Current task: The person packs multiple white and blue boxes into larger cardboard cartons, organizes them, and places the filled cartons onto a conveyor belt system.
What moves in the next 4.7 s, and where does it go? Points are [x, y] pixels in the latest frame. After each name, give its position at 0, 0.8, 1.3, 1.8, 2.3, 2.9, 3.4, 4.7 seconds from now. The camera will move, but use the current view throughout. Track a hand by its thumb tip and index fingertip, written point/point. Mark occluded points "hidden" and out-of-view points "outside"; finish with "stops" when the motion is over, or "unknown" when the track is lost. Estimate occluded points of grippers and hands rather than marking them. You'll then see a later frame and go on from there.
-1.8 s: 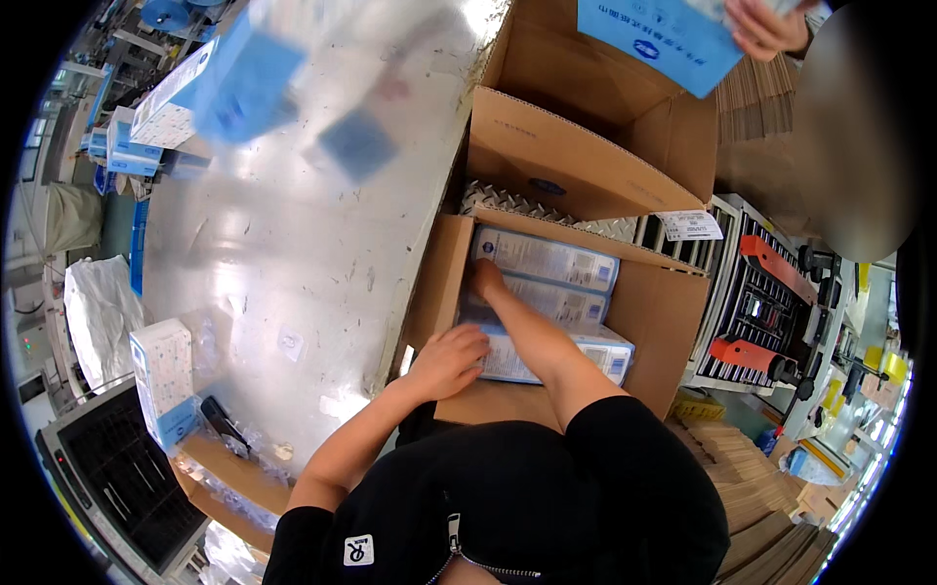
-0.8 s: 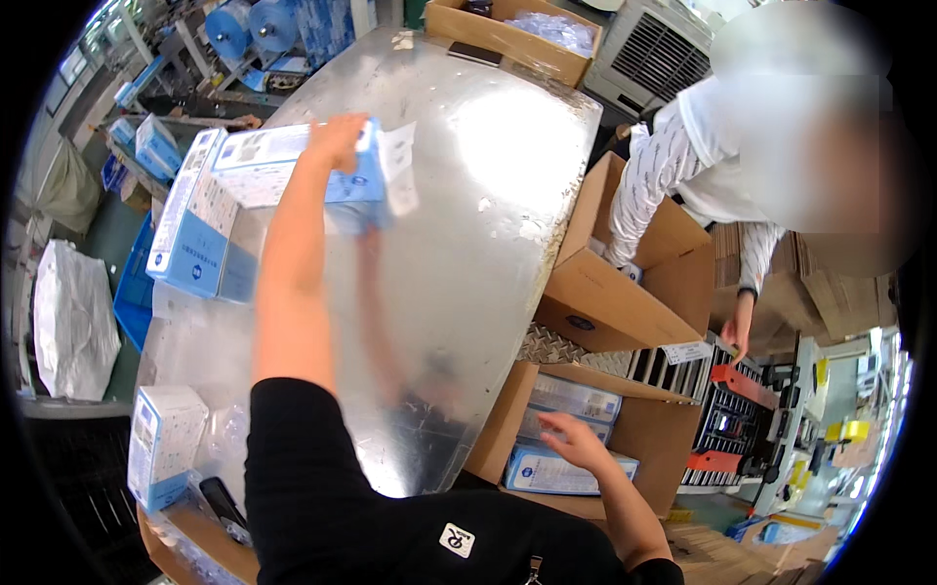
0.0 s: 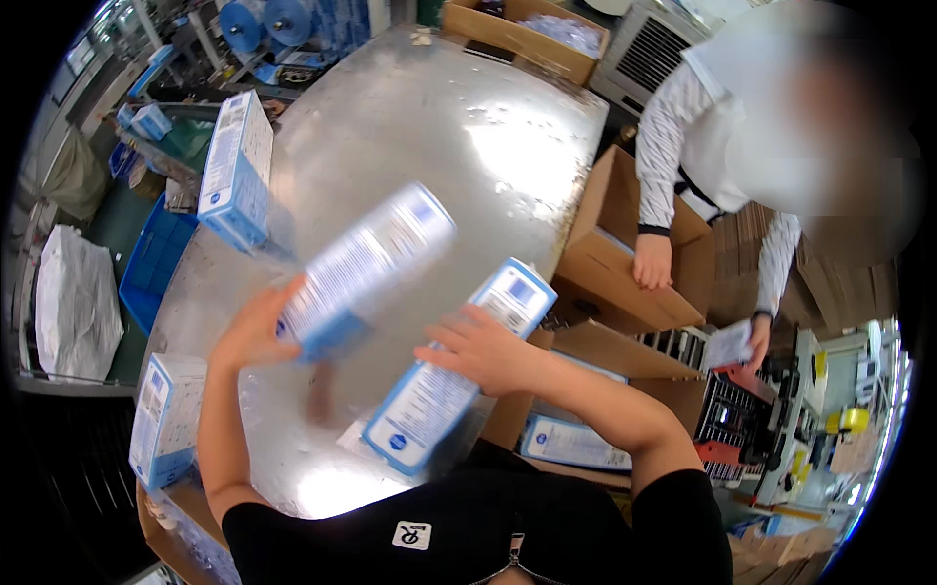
brown cardboard carton: [600, 409] [600, 409] [600, 409] [624, 417] [651, 414] [700, 409] [753, 407] [787, 476]
white and blue box: [458, 366] [705, 423] [600, 368] [617, 377] [653, 385] hidden hidden hidden
white and blue box: [366, 271] [666, 398] [608, 409] [620, 417] [658, 414] hidden hidden hidden
left hand: [291, 339]/[292, 265] [590, 411]/[637, 375] [557, 421]/[575, 408] [537, 378]/[528, 371] [665, 367]/[669, 352] [641, 391]/[630, 374] [720, 370]/[713, 349] [532, 395]/[529, 391]
right hand: [472, 372]/[424, 349] [722, 445]/[710, 419] [621, 428]/[626, 395] [631, 454]/[645, 419] [643, 439]/[678, 429] [710, 396]/[718, 396] [728, 399]/[737, 394] unknown

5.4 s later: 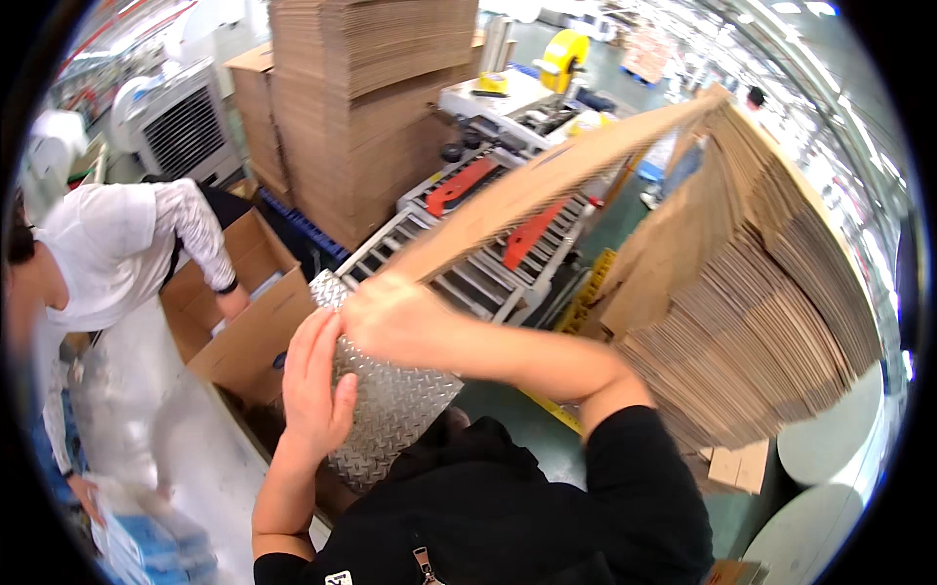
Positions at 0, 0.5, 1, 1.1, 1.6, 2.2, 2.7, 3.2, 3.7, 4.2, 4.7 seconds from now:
brown cardboard carton: [534, 190] [335, 329] [308, 406] [314, 412] [327, 406] [337, 390] [407, 365] [362, 386] [334, 400] stops
white and blue box: hidden hidden [126, 530] [126, 530] [126, 530] [126, 530] [126, 530] [116, 527] [190, 543] [197, 531] [375, 268]
white and blue box: hidden hidden [134, 573] [134, 573] [134, 573] [134, 573] [134, 573] [134, 573] [134, 573] [176, 500] [214, 409]
left hand: [352, 371]/[336, 325] [254, 344]/[256, 352] [247, 462]/[239, 468] [316, 472]/[300, 459] [270, 443]/[243, 429] [423, 371]/[394, 339] [372, 441]/[364, 449] [143, 539]/[126, 548] [170, 560]/[145, 552] [218, 557]/[175, 517] [255, 494]/[201, 451]
right hand: [373, 331]/[373, 324] [393, 300]/[377, 276] [382, 389]/[377, 372] [340, 415]/[330, 405] [358, 377]/[338, 336] [465, 280]/[450, 287] [464, 305]/[443, 298] [388, 317]/[386, 303] [243, 499]/[199, 506] [249, 509]/[220, 519] [425, 269]/[407, 277]

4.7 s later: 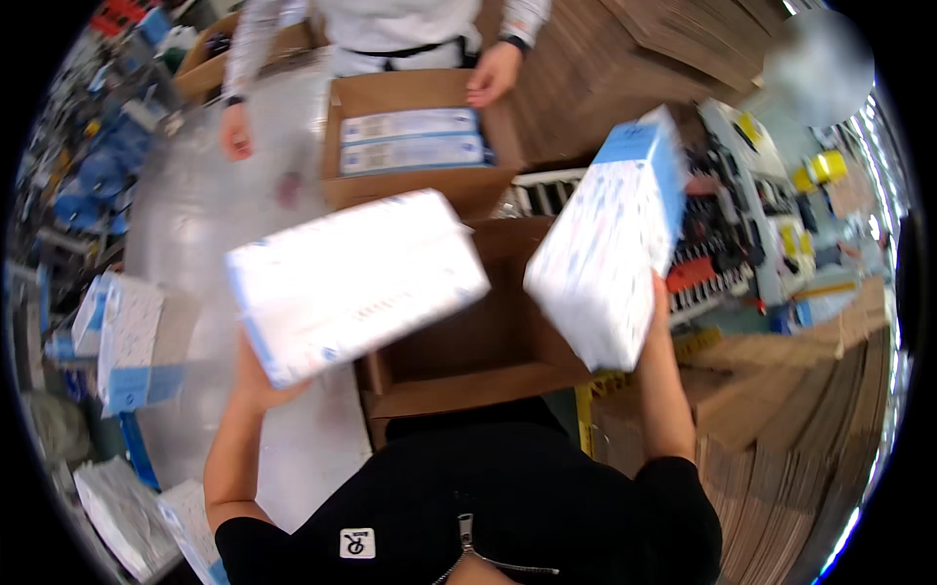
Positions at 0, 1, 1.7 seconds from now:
white and blue box: [130, 344] [130, 344] [112, 323]
white and blue box: [91, 314] [143, 350] [235, 307]
left hand: [329, 373]/[299, 310] [145, 376]/[116, 336] [159, 303]/[130, 286]
right hand: [645, 273]/[615, 259] [423, 343]/[400, 323] [283, 322]/[233, 287]

